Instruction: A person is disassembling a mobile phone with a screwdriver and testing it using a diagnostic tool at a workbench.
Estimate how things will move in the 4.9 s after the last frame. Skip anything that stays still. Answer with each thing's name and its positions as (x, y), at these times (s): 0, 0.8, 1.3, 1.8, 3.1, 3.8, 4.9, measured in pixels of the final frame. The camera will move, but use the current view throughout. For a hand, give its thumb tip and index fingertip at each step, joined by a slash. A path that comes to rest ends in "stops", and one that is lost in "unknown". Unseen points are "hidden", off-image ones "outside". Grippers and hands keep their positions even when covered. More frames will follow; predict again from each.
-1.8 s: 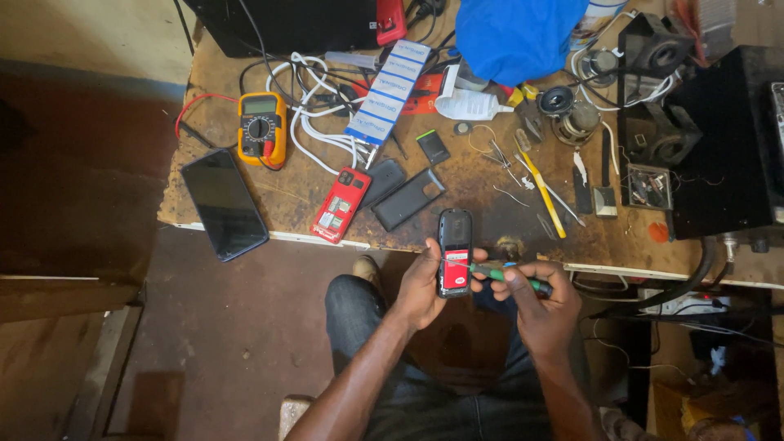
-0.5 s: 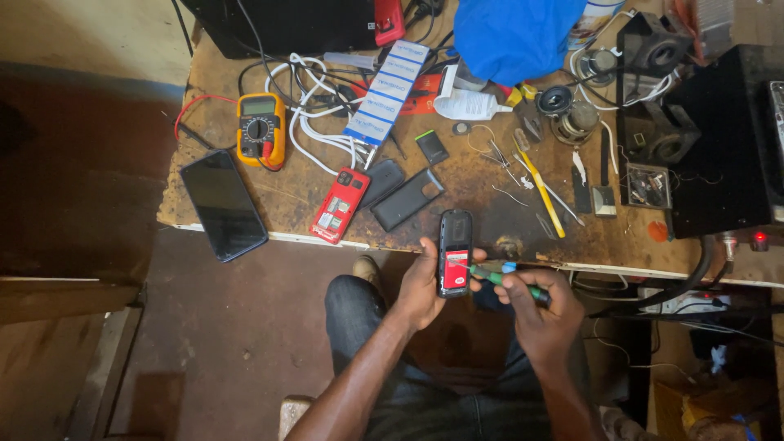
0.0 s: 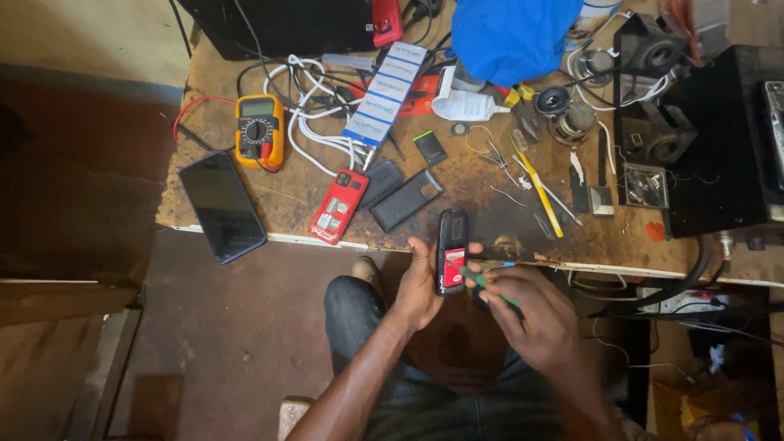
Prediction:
green screwdriver: (483, 282) (467, 272) (471, 270) (479, 272) (474, 264) (462, 261) (470, 256)
left hand: (413, 242)/(467, 237) (413, 244)/(472, 238) (415, 244)/(467, 237) (412, 243)/(468, 236) (394, 236)/(456, 230) (398, 236)/(457, 226) (419, 236)/(450, 241)
right hand: (488, 295)/(487, 290) (486, 301)/(473, 298) (480, 283)/(482, 275) (475, 279)/(479, 269) (458, 268)/(468, 256) (452, 268)/(465, 260) (453, 258)/(461, 258)

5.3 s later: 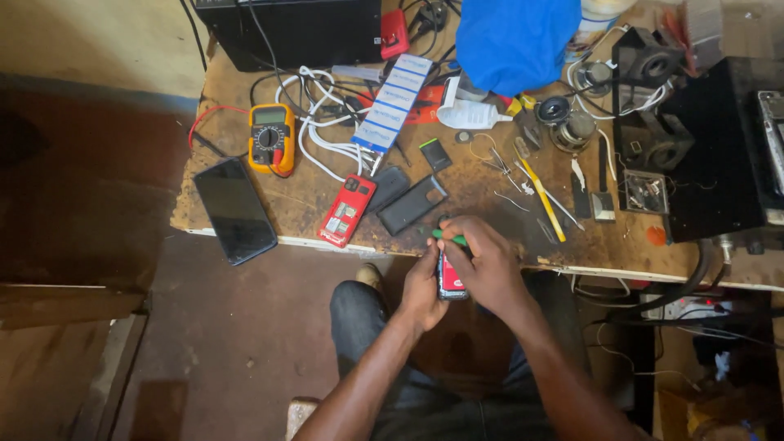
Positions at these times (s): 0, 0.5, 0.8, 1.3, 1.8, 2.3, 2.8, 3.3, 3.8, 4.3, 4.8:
green screwdriver: (450, 236) (448, 235) (445, 232) (474, 235) (516, 267) (509, 267) (511, 268) (511, 270) (506, 271) (492, 264) (488, 257)
left hand: (432, 240)/(450, 247) (431, 237)/(450, 245) (431, 238)/(449, 244) (428, 239)/(456, 245) (413, 235)/(460, 234) stops
right hand: (445, 240)/(445, 236) (444, 237)/(444, 232) (441, 236)/(443, 232) (468, 243)/(477, 236) (523, 272)/(537, 266) (517, 272)/(529, 267) (516, 273)/(529, 269) (517, 273)/(528, 271) (499, 274)/(511, 272) (484, 267)/(491, 265) (474, 262)/(486, 250)

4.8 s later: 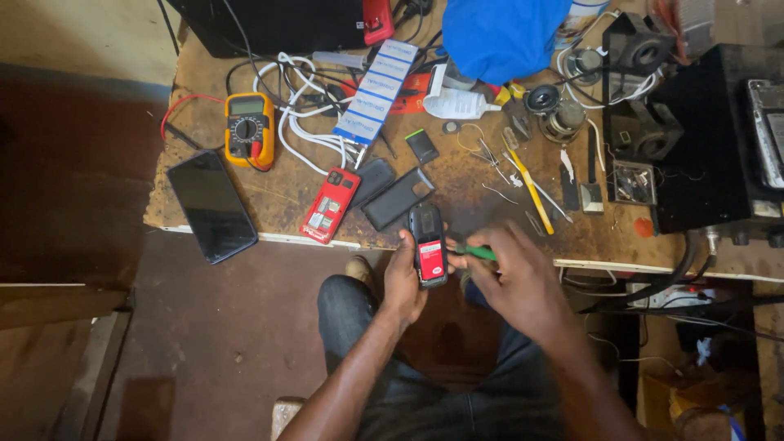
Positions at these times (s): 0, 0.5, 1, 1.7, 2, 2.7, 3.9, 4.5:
green screwdriver: (477, 252) (474, 251) (486, 252) (485, 255) (480, 255) (475, 256) hidden (482, 163)
black phone back cover: (398, 197) (398, 197) (398, 197) (398, 197) (398, 197) (398, 197) (450, 203) (463, 211)
left hand: (403, 230)/(445, 230) (401, 231)/(443, 230) (400, 232)/(443, 229) (401, 232)/(442, 229) (401, 231)/(441, 227) (401, 231)/(443, 227) (386, 237)/(434, 225) (383, 237)/(433, 224)
right hand: (462, 258)/(475, 245) (458, 257)/(470, 251) (463, 250)/(482, 247) (463, 253)/(481, 247) (461, 256)/(475, 248) (460, 255)/(474, 252) (466, 205)/(462, 209) (451, 231)/(474, 238)

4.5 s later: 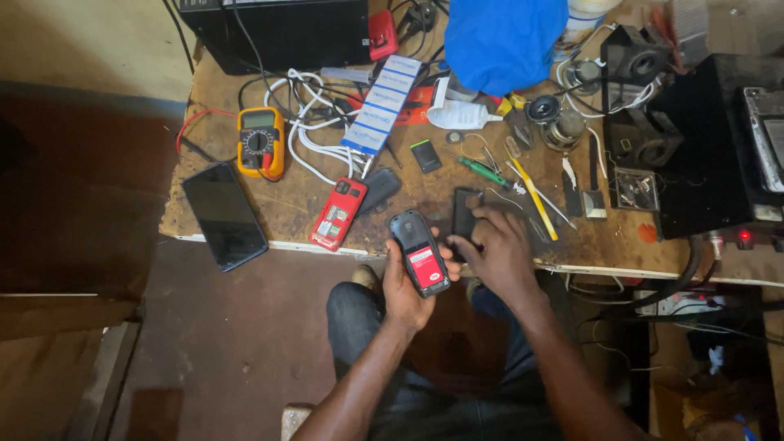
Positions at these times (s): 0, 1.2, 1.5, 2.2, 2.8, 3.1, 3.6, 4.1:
keypad phone with white front: (419, 252) (445, 228) (441, 222) (443, 226) (439, 233) stops
black phone back cover: (466, 218) (463, 202) stops
left hand: (388, 244)/(436, 231) (437, 248)/(429, 223) stops
right hand: (454, 238)/(476, 245) (452, 242)/(447, 231) (448, 237)/(439, 224) (451, 242)/(441, 229) (447, 245)/(442, 232) (442, 256)/(436, 236) (437, 274)/(437, 224) (450, 240)/(435, 230)

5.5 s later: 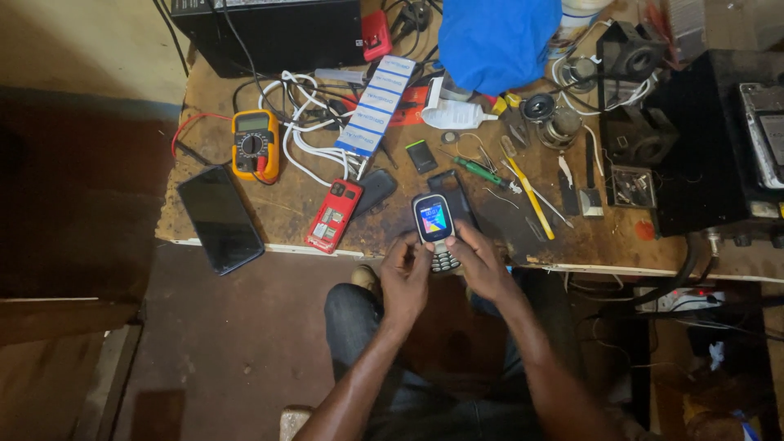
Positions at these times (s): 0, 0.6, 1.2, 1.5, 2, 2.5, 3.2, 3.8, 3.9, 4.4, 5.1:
keypad phone with white front: (436, 233) (436, 233) (437, 231) (436, 231) (436, 232) (437, 233) (432, 235) (414, 249) (413, 249) (425, 251) (435, 262)
red phone battery: hidden hidden hidden hidden hidden hidden hidden (419, 264) (419, 264) (429, 267) (437, 283)
black phone back cover: (457, 201) (457, 201) (457, 201) (457, 201) (457, 201) (457, 201) (457, 201) (455, 207) (455, 207) (438, 214) (438, 214)
left hand: (433, 242)/(433, 240) (431, 244)/(430, 244) (432, 243)/(430, 242) (430, 243)/(428, 242) (432, 244)/(429, 241) (432, 243)/(430, 241) (434, 242)/(432, 236) (391, 236)/(438, 236) (384, 236)/(436, 235) (396, 233)/(435, 230) (423, 249)/(450, 266)
right hand: (444, 240)/(433, 229) (440, 243)/(432, 228) (430, 271)/(430, 225) (434, 277)/(431, 225) (446, 242)/(431, 227) (448, 238)/(434, 222) (441, 245)/(433, 228) (455, 243)/(462, 224) (455, 239)/(462, 222) (448, 255)/(443, 254) (444, 269)/(451, 269)

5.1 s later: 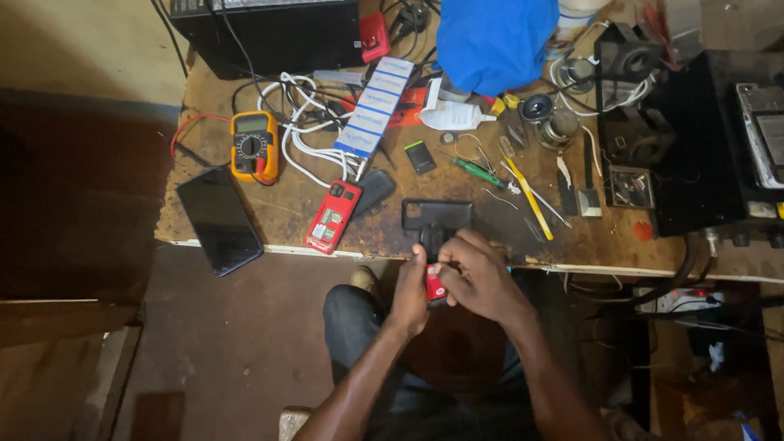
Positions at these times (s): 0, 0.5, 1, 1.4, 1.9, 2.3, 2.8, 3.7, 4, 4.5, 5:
keypad phone with white front: (434, 263) (418, 258) (409, 254) (410, 253) (408, 251) (408, 244) (413, 249) (424, 255) (426, 256) (401, 245) (375, 254)
red phone battery: (435, 284) (457, 219) (440, 191) stops
black phone back cover: (437, 216) (437, 216) (437, 216) (443, 218) (431, 235) (415, 254) (417, 257) (425, 260) (429, 261) (409, 244) (408, 215)
left hand: (422, 250)/(449, 267) (392, 241)/(438, 239) (377, 242)/(426, 226) (375, 244)/(428, 228) (382, 237)/(416, 226) (377, 241)/(412, 234) (385, 232)/(420, 232) (400, 233)/(437, 240) (405, 241)/(437, 238) (379, 236)/(398, 227) (348, 251)/(389, 239)
right hand: (442, 269)/(449, 270) (480, 207)/(474, 207) (455, 197)/(459, 192) (463, 239)/(449, 229) (463, 237)/(455, 224) (416, 261)/(425, 241) (408, 295)/(419, 239) (427, 299)/(421, 265) (429, 297)/(423, 264) (418, 266)/(413, 222) (415, 227)/(422, 225)

